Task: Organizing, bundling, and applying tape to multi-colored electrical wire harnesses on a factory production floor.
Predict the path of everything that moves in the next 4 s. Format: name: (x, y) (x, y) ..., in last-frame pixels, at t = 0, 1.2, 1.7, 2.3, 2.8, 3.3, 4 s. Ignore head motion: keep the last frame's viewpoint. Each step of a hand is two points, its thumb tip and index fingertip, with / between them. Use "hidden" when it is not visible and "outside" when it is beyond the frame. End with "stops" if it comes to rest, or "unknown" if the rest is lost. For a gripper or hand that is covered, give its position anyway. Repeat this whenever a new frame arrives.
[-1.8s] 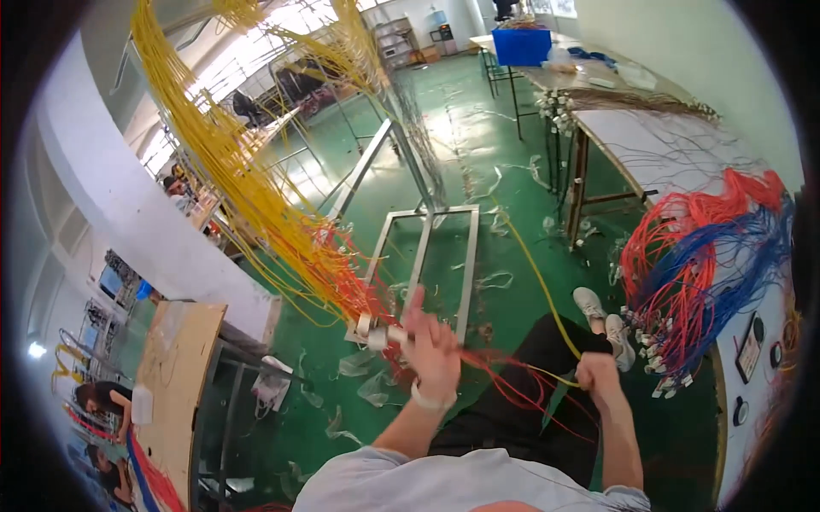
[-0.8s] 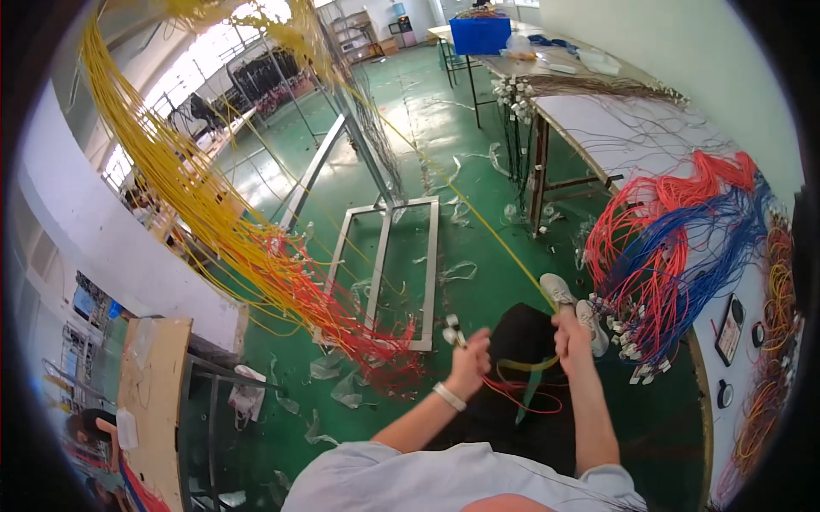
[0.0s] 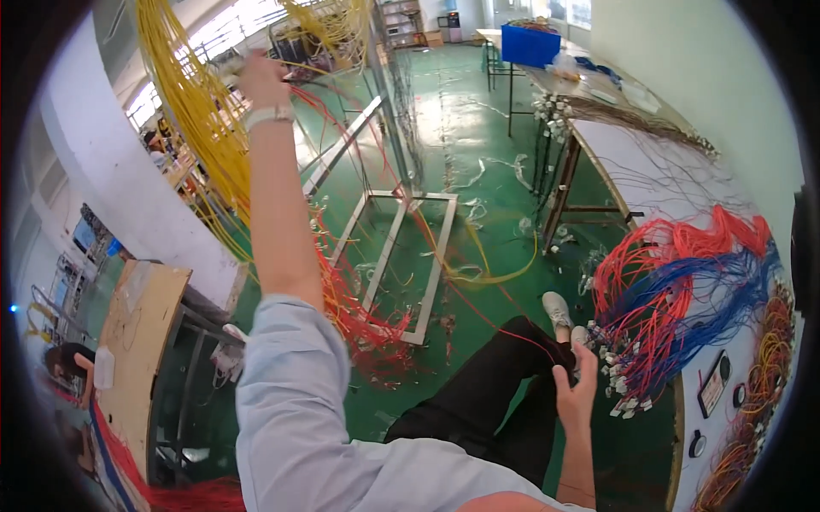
multicolored wire harness with white connectors: (320, 113) (487, 338) (479, 290) (505, 303) (516, 339) (538, 368) (544, 363)
left hand: (305, 66)/(308, 69) (484, 329)/(489, 329) (488, 260)/(496, 263) (530, 295)/(532, 289) (533, 341)/(532, 342) (551, 370)/(553, 368) (561, 348)/(580, 356)
right hand: (559, 367)/(578, 344) (519, 245)/(504, 246) (515, 261)/(511, 266) (532, 313)/(533, 306) (549, 350)/(543, 356) (565, 372)/(560, 381) (567, 378)/(574, 367)

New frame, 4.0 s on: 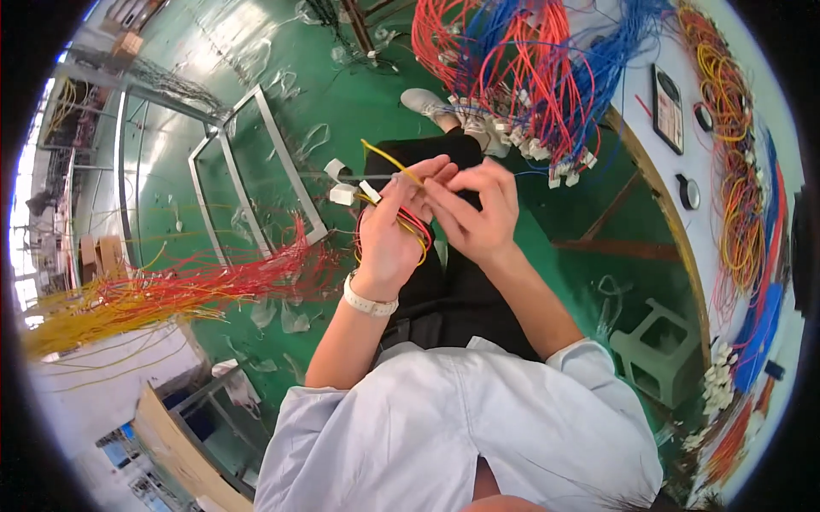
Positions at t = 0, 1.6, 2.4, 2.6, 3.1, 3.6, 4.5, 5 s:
multicolored wire harness with white connectors: (391, 205) (387, 189) (378, 215) (355, 228) (322, 246) (345, 233) (347, 216) (342, 229)
black tape roll: (688, 192) (688, 192) (681, 192) (459, 211) (368, 240) (377, 242) (367, 205) (357, 198)
left hand: (397, 173)/(435, 160) (408, 196)/(416, 207) (397, 204)/(416, 226) (376, 215)/(397, 237) (335, 240)/(352, 260) (355, 229)/(367, 235) (355, 224)/(362, 231) (350, 215)/(358, 215)
right hand: (440, 197)/(433, 183) (411, 157)/(411, 162) (665, 198)/(669, 197) (480, 182)/(458, 186) (356, 208)/(348, 231) (363, 224)/(345, 216) (365, 214)/(348, 191) (372, 195)/(350, 176)

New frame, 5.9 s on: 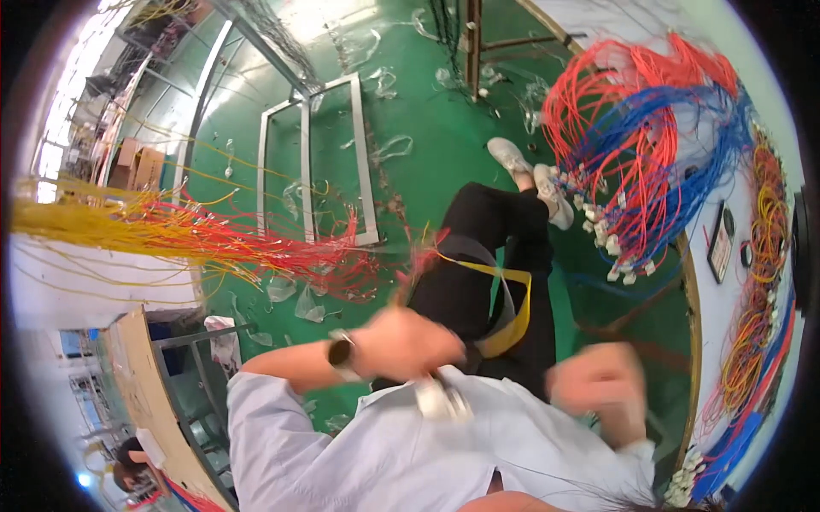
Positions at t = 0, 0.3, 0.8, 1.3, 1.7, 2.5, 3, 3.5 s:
multicolored wire harness with white connectors: (442, 333) (429, 289) (382, 289) (433, 309) (432, 324) (472, 294) (480, 213) (437, 164)
black tape roll: (689, 311) (717, 322) (723, 313) stops
left hand: (437, 363)/(444, 349) (431, 314)/(445, 303) (383, 279)/(413, 259) (481, 323)/(482, 337) (485, 335)/(481, 332) (514, 285)/(523, 280) (468, 153)/(494, 159) (414, 47)/(423, 67)
right hand: (592, 384)/(590, 394) (724, 309)/(734, 310) (473, 265)/(474, 265) (434, 180)/(415, 192) (594, 105)/(598, 130) (481, 144)/(457, 170) (547, 274)/(540, 287) (511, 224)/(514, 214)

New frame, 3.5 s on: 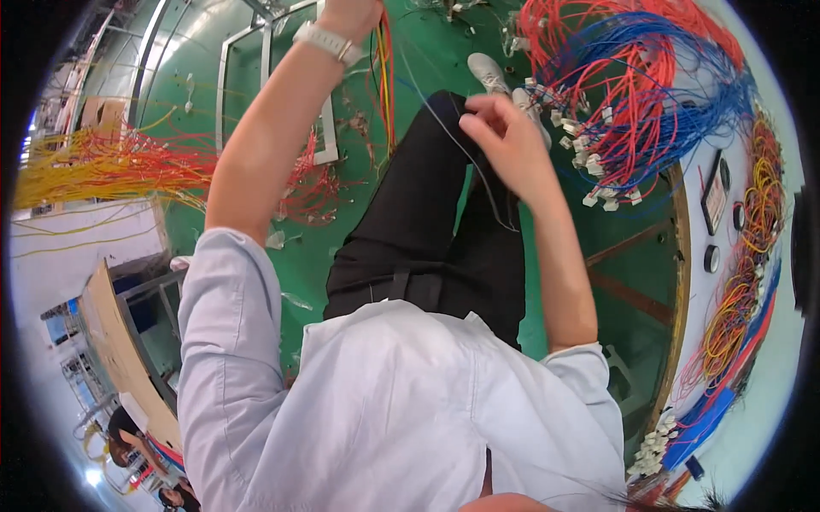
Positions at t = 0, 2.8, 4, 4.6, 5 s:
multicolored wire harness with white connectors: (383, 58) hidden (633, 27) (455, 70) (375, 70)

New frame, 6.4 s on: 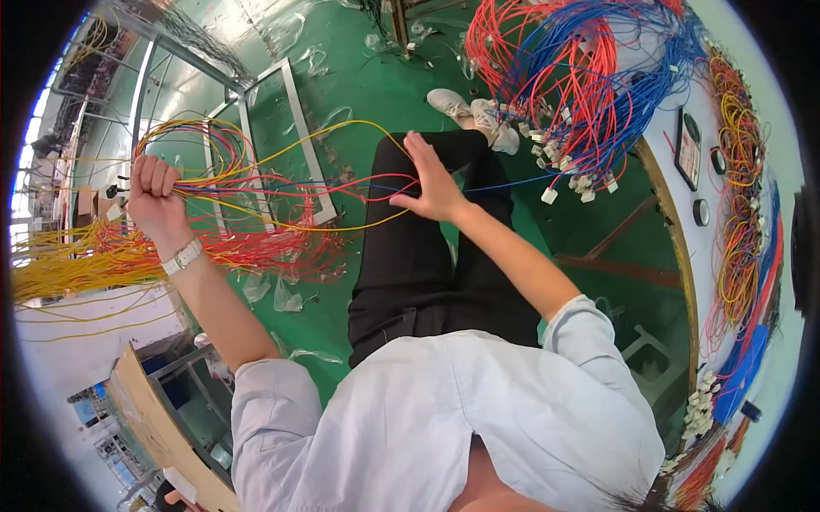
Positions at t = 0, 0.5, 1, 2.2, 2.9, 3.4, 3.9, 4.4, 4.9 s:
multicolored wire harness with white connectors: (218, 179) (267, 169) (412, 134) (385, 167) (366, 124) (456, 137) (441, 172) (445, 182) (440, 180)
left hand: (138, 161)/(140, 182) (143, 121)/(144, 139) (392, 122)/(418, 122) (244, 146)/(247, 163) (289, 90)/(298, 98) (379, 108)/(398, 116) (426, 109)/(436, 125) (415, 122)/(430, 127) (414, 146)/(428, 142)
right hand: (394, 202)/(410, 140) (472, 263)/(474, 254) (411, 141)/(410, 148) (544, 406)/(540, 398) (398, 194)/(378, 215) (489, 116)/(467, 90) (456, 140)/(442, 154) (428, 173)/(405, 157) (444, 141)/(438, 138)

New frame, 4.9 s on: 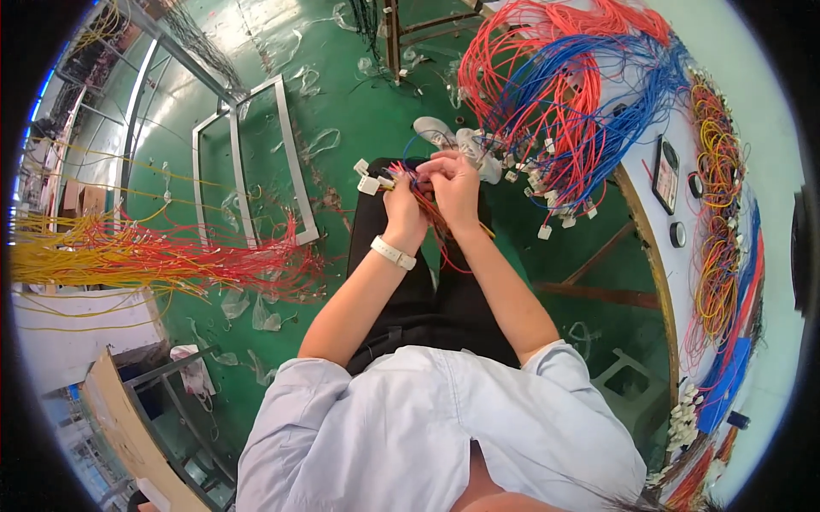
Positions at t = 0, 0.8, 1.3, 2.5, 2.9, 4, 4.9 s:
multicolored wire harness with white connectors: (425, 205) (449, 224) (437, 212) hidden hidden hidden hidden
left hand: (402, 171)/(415, 168) (429, 170)/(438, 172) (422, 166)/(419, 168) (419, 259)/(432, 259) unknown
right hand: (431, 168)/(425, 164) (447, 182)/(450, 184) (410, 278)/(424, 284) unknown

